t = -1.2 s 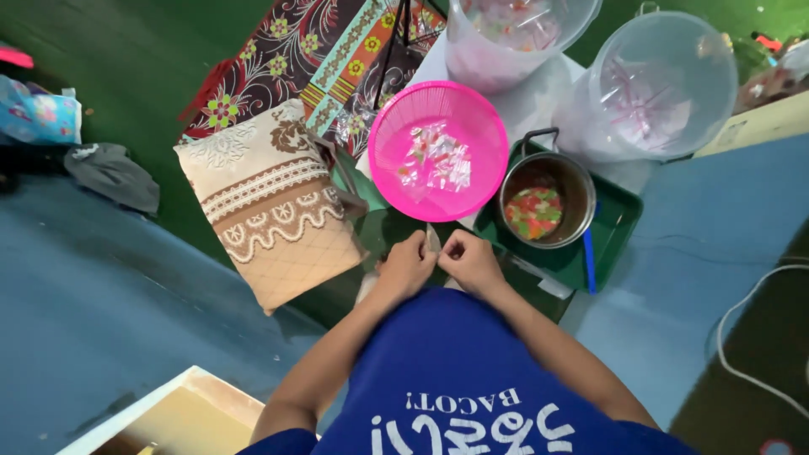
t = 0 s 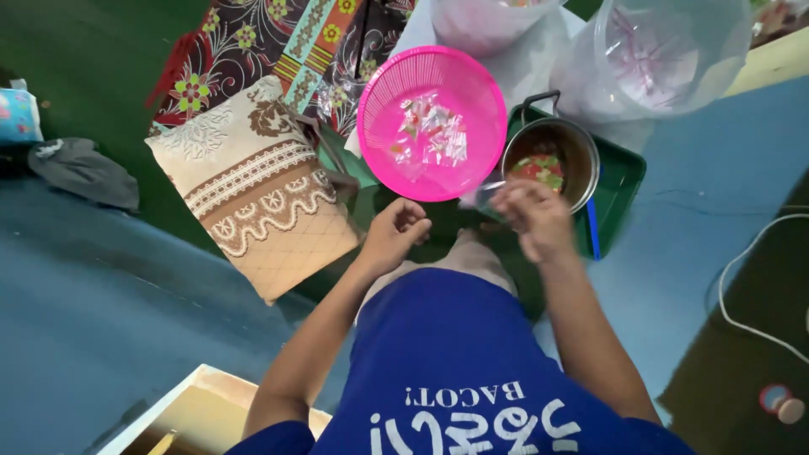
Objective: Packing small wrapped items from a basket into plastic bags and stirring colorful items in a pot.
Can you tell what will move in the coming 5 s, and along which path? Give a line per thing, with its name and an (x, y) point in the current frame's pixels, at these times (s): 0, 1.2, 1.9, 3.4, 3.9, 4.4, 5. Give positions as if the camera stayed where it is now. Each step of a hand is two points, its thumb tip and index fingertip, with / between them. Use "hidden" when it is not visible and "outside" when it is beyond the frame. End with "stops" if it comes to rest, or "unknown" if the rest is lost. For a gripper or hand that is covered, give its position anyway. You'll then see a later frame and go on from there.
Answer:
small clear plastic bag with colorful pieces: hidden hidden (400, 140) (465, 189) (452, 184) (480, 183) (440, 184)
left hand: (426, 222)/(422, 214) (429, 174)/(427, 158) (403, 153)/(407, 154) (454, 166)/(442, 162) (447, 169)/(441, 155) (443, 178)/(437, 167) (445, 193)/(442, 176)
right hand: (516, 190)/(518, 185) (648, 125)/(644, 126) (506, 212)/(505, 205) (468, 172)/(461, 163) (460, 167)/(458, 170) (469, 157)/(470, 157) (443, 186)/(447, 177)

